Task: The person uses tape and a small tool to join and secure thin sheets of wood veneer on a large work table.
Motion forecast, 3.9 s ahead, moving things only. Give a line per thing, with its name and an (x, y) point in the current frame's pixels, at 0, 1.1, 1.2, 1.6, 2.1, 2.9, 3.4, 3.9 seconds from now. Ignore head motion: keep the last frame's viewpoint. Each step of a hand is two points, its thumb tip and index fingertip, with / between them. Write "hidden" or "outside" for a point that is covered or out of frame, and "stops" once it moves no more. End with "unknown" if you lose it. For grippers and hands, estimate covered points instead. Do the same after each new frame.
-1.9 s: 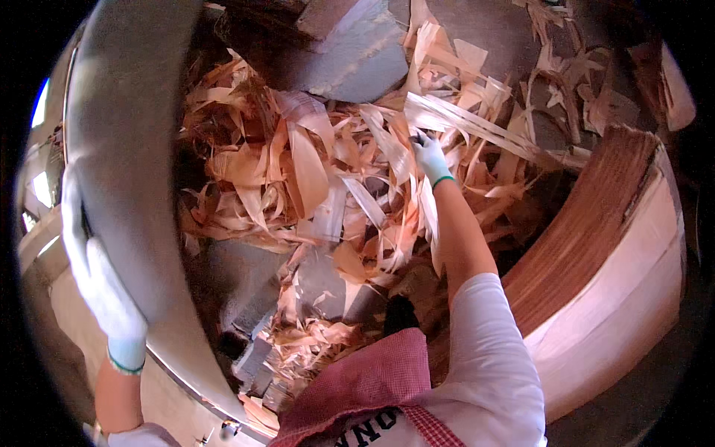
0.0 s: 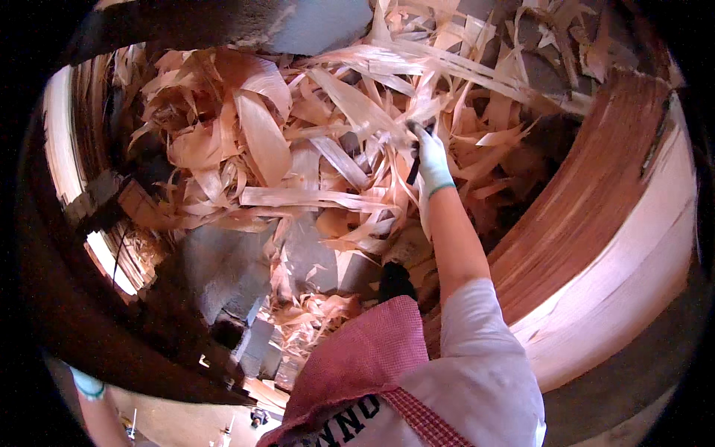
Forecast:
small black knife: (414, 163) outside outside outside hidden hidden (516, 412) (492, 403)
small veneer scrap strip: (360, 107) outside outside outside hidden hidden (566, 379) (526, 365)
right hand: (418, 126)/(409, 126) outside outside outside unknown

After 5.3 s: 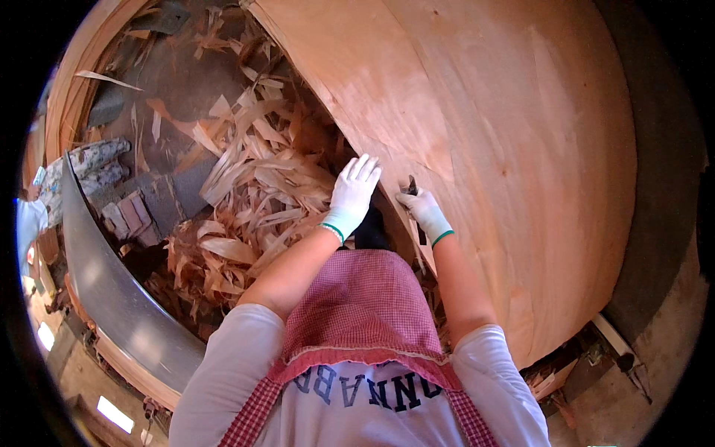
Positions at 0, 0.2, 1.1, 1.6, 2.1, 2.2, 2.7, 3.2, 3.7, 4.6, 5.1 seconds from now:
small black knife: (417, 207) (416, 204) (410, 211) (444, 230) (417, 208) (417, 206) (437, 205) (463, 177) (417, 273) (325, 415) (428, 433)
left hand: (371, 183)/(378, 167) (371, 176)/(376, 160) (380, 167)/(383, 155) (333, 106)/(332, 107) (337, 79)/(333, 86) (337, 84)/(333, 91) (335, 88)/(333, 93) (303, 130)/(301, 127) (203, 284)/(198, 273) (408, 415)/(407, 411) (491, 387)/(491, 382)
right hand: (396, 193)/(400, 196) (397, 191)/(401, 195) (402, 209)/(401, 207) (440, 204)/(434, 205) (408, 198)/(402, 199) (407, 198)/(402, 200) (436, 181)/(430, 180) (458, 173)/(459, 166) (396, 219)/(399, 217) (327, 422)/(327, 411) (430, 435)/(432, 430)

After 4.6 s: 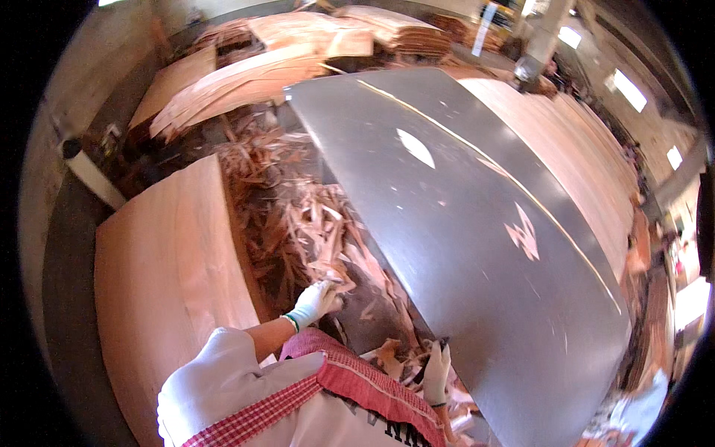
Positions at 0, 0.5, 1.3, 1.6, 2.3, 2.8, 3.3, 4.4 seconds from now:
small black knife: (436, 353) (303, 212) (308, 93) (331, 96) (323, 103) (333, 98) (391, 67) (443, 80)
long thin bamboo stick: (514, 181) (514, 181) (514, 181) (514, 181) (367, 65) (389, 60) (422, 60) (463, 69)
left hand: (335, 292)/(335, 287) (221, 244)/(222, 247) (201, 76)/(207, 79) (211, 25)/(207, 21) (321, 71)/(332, 67) (341, 65)/(339, 68) (377, 55)/(377, 56) (436, 57)/(434, 58)
right hand: (437, 345)/(432, 341) (300, 202)/(297, 208) (304, 93)/(308, 97) (327, 94)/(333, 98) (324, 101)/(327, 103) (337, 98)/(337, 99) (400, 65)/(398, 69) (450, 80)/(448, 82)

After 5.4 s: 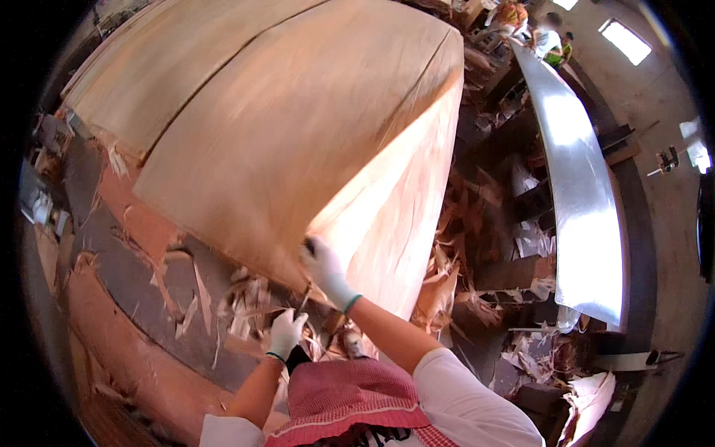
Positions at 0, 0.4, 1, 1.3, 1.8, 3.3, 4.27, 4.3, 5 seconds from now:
small black knife: (311, 247) (252, 237) (305, 249) (339, 247) (517, 386) (629, 310) (616, 319) (612, 320) (608, 331)
long thin bamboo stick: (304, 299) (312, 308) (324, 321) (331, 327) (485, 436) hidden hidden hidden (599, 336)
large veneer sheet with holes: (324, 145) (302, 132) (280, 139) (275, 136) (366, 184) (584, 222) (589, 225) (585, 226) (598, 234)
left hand: (305, 317)/(297, 321) (313, 313)/(309, 311) (289, 297)/(285, 302) (252, 296)/(270, 294) (187, 299)/(200, 288) (554, 295)/(551, 296) (555, 296)/(551, 297) (554, 297)/(550, 297) (574, 302)/(572, 293)
right hand: (304, 249)/(307, 245) (247, 243)/(253, 239) (295, 246)/(305, 249) (325, 243)/(327, 248) (507, 378)/(503, 376) (626, 309)/(626, 311) (610, 314)/(610, 315) (607, 318)/(608, 317) (593, 356)/(595, 355)

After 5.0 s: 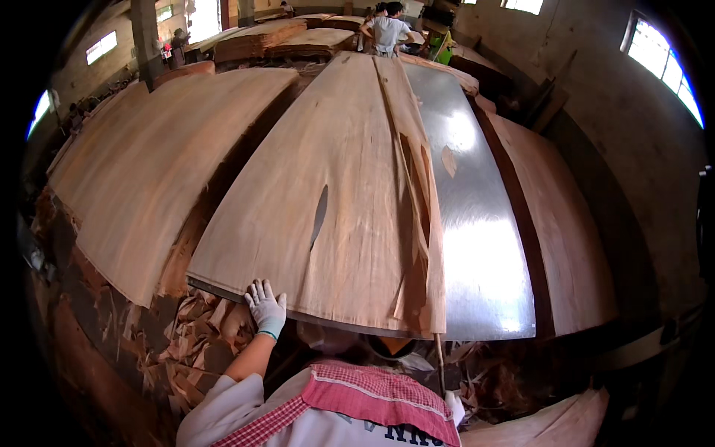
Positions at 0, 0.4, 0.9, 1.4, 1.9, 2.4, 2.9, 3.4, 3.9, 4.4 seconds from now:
small black knife: (468, 348) (459, 362) (474, 335) (478, 403) (496, 420) (545, 396) (400, 340) (480, 274) (489, 218) (462, 237)
long thin bamboo stick: (440, 360) (458, 334) (473, 264) (483, 299) (503, 333) (536, 282) (411, 229) (337, 176) (354, 151) (354, 148)
large veneer sheet with holes: (335, 190) (337, 188) (346, 189) (365, 194) (381, 198) (392, 201) (391, 202) (391, 202) (394, 182) (390, 177)
left hand: (280, 296)/(262, 281) (283, 289)/(265, 275) (282, 287)/(264, 273) (278, 288)/(260, 274) (277, 288)/(260, 273) (278, 286)/(261, 272) (361, 293)/(356, 289) (295, 277)/(291, 281) stops
right hand: (437, 398)/(445, 394) (454, 359)/(460, 360) (470, 334)/(475, 338) (476, 396)/(481, 396) (496, 421)/(501, 417) (543, 393)/(547, 393) (393, 337)/(391, 336) (468, 269)/(467, 273) (484, 219)/(485, 220) (450, 230)/(451, 227)

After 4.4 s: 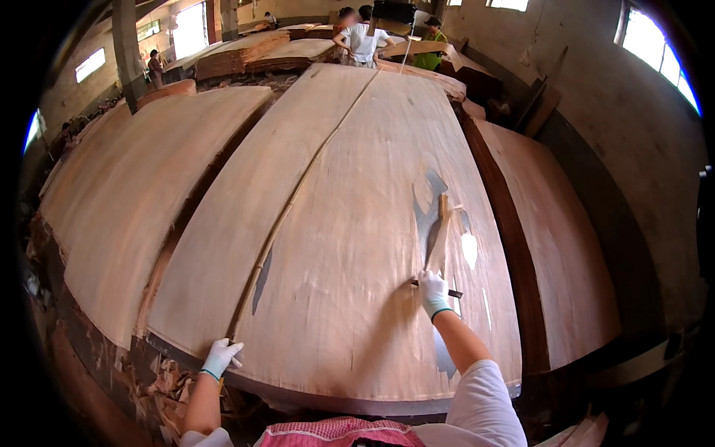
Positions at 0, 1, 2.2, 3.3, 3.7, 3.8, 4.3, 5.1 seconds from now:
small black knife: (438, 288) (396, 409) (414, 392) hidden hidden hidden hidden hidden
long thin bamboo stick: (290, 201) (229, 260) (234, 249) (346, 265) stops
large veneer sheet with holes: (346, 223) (307, 260) (324, 256) (355, 236) stops
left hand: (241, 344)/(238, 349) (185, 348)/(191, 352) (192, 349)/(193, 350) (315, 446)/(317, 443) outside outside outside outside
right hand: (424, 280)/(425, 276) (401, 394)/(398, 400) (399, 387)/(407, 393) outside unknown

